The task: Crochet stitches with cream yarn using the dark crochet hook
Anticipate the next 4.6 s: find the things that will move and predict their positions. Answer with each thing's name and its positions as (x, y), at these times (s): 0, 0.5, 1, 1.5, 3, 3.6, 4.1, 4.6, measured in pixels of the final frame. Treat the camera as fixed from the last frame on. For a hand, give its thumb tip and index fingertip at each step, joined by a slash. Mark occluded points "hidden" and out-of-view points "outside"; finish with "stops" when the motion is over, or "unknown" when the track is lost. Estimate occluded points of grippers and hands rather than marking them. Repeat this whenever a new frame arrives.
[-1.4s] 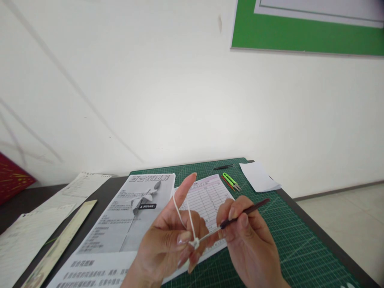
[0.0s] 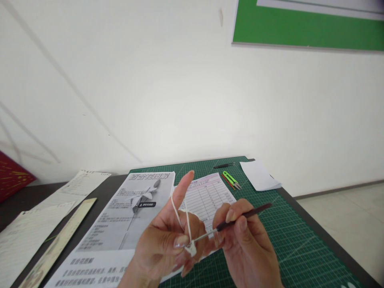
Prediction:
dark crochet hook: (229, 223) (229, 224) (232, 226) (240, 233) (259, 253) (252, 234) (246, 231) (240, 236)
cream yarn crochet piece: (191, 249) (190, 252) (191, 253) (190, 249) (197, 240) (198, 235) (195, 228) (192, 227)
left hand: (185, 241)/(190, 176) (184, 243)/(191, 177) (184, 241)/(191, 177) (184, 236)/(191, 174) (196, 226)/(200, 175) (204, 221)/(205, 180) (198, 208)/(193, 172) (196, 204)/(191, 169)
right hand: (240, 216)/(231, 222) (240, 217)/(230, 224) (243, 220)/(234, 227) (254, 238)/(242, 238) (253, 258)/(239, 257) (247, 239)/(238, 240) (242, 234)/(238, 230) (230, 237)/(233, 234)

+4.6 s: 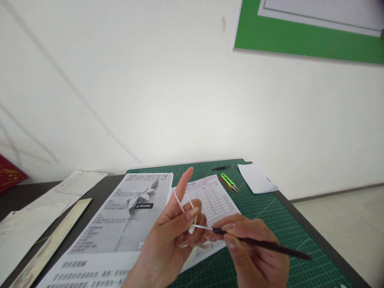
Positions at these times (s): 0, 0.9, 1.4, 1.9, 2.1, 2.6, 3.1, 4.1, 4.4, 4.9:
dark crochet hook: (240, 238) (229, 232) (235, 220) (235, 229) (234, 226) (234, 222) (233, 228) (231, 223) (235, 220) (239, 225)
cream yarn crochet piece: (192, 229) (194, 230) (198, 212) (203, 215) (206, 215) (206, 215) (200, 212) (195, 222) (193, 223) (194, 226)
left hand: (196, 206)/(191, 171) (199, 210)/(195, 174) (193, 203)/(189, 178) (199, 211)/(187, 179) (197, 208)/(185, 175) (202, 207)/(172, 172) (203, 211)/(148, 179) (201, 219)/(172, 175) (198, 222)/(173, 177) (200, 236)/(184, 178)
right hand: (230, 239)/(233, 236) (222, 237)/(229, 232) (229, 224)/(233, 219) (222, 230)/(229, 227) (221, 227)/(228, 225) (225, 225)/(229, 224) (220, 229)/(220, 224) (230, 228)/(231, 223) (233, 226)/(236, 220) (238, 232)/(239, 228)

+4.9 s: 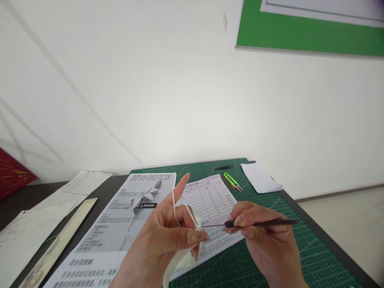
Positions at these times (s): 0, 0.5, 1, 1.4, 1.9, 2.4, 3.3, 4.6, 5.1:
dark crochet hook: (245, 224) (253, 234) (250, 226) (245, 221) (241, 216) (234, 209) (231, 207) (254, 219) (253, 219)
cream yarn crochet piece: (198, 225) (201, 234) (203, 238) (203, 236) (203, 237) (206, 230) (207, 227) stops
left hand: (205, 234)/(188, 177) (204, 246)/(201, 186) (207, 254)/(203, 187) (207, 252)/(200, 185) (208, 250)/(200, 186) (214, 229)/(188, 175) (215, 225)/(185, 174) (214, 224)/(187, 176) (215, 227)/(188, 176)
right hand: (243, 231)/(244, 226) (251, 242)/(249, 245) (250, 233)/(247, 230) (246, 224)/(245, 219) (243, 212)/(240, 213) (236, 202)/(234, 209) (234, 200)/(229, 206) (257, 219)/(248, 222) (255, 219)/(246, 222)

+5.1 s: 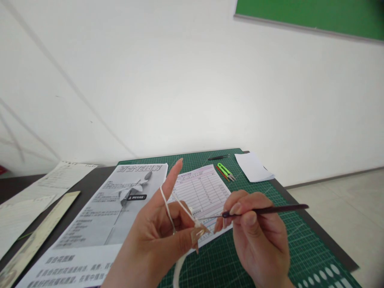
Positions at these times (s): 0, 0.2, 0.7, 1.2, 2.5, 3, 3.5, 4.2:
dark crochet hook: (246, 213) (232, 214) (222, 206) (247, 215) (259, 241) (253, 235) (248, 231) (228, 212)
cream yarn crochet piece: (197, 224) (198, 226) (197, 234) (197, 227) (196, 220) stops
left hand: (204, 223)/(176, 167) (204, 224)/(177, 167) (204, 229)/(181, 169) (202, 226)/(177, 169) (205, 216)/(173, 165) (200, 211)/(167, 165) (203, 217)/(170, 163) (197, 211)/(174, 163)
right hand: (249, 214)/(239, 217) (234, 214)/(229, 214) (229, 196)/(221, 205) (251, 216)/(240, 219) (251, 246)/(237, 235) (245, 235)/(236, 229) (238, 230)/(232, 225) (226, 216)/(226, 212)

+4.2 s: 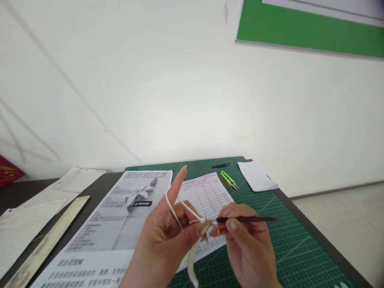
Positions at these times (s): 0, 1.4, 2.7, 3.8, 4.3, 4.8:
dark crochet hook: (232, 219) (241, 212) (234, 204) (228, 208) (213, 199) (200, 226)
cream yarn crochet piece: (202, 223) (216, 224) (213, 228) (192, 198) (184, 198) (183, 200)
left hand: (203, 217)/(182, 171) (167, 179)/(180, 186) (121, 183)/(140, 160) (194, 198)/(167, 169) (186, 195)/(155, 167) (184, 197)/(155, 167)
right hand: (230, 222)/(230, 219) (218, 225)/(227, 214) (215, 241)/(220, 217) (196, 207)/(201, 205) (206, 200)/(208, 195) (195, 230)/(186, 220)

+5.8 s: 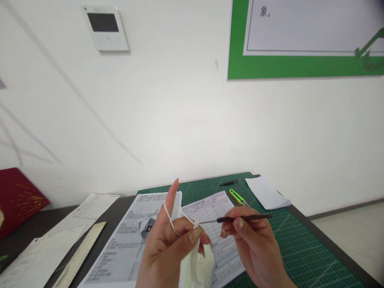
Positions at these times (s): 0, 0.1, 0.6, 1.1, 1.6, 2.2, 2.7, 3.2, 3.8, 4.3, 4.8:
dark crochet hook: (233, 219) (234, 220) (242, 228) (246, 234) (245, 235) (246, 235) (244, 241) (231, 224) (231, 224) (236, 248) (232, 241)
cream yarn crochet piece: (196, 226) (197, 229) (200, 240) (201, 247) (201, 252) (203, 257) (199, 236) (201, 237) (200, 236) (203, 226) (201, 238)
left hand: (197, 223)/(174, 184) (198, 225)/(175, 184) (200, 240)/(188, 187) (198, 256)/(196, 192) (199, 264)/(202, 195) (199, 268)/(203, 198) (202, 233)/(175, 183) (203, 234)/(172, 185) (202, 234)/(167, 185) (204, 221)/(175, 189) (202, 240)/(189, 190)
right hand: (237, 221)/(236, 215) (238, 222)/(237, 215) (246, 232)/(243, 229) (249, 239)/(249, 235) (251, 240)/(248, 236) (254, 240)/(250, 236) (235, 246)/(243, 236) (230, 225)/(229, 219) (234, 225)/(230, 217) (226, 250)/(222, 238) (230, 253)/(231, 246)

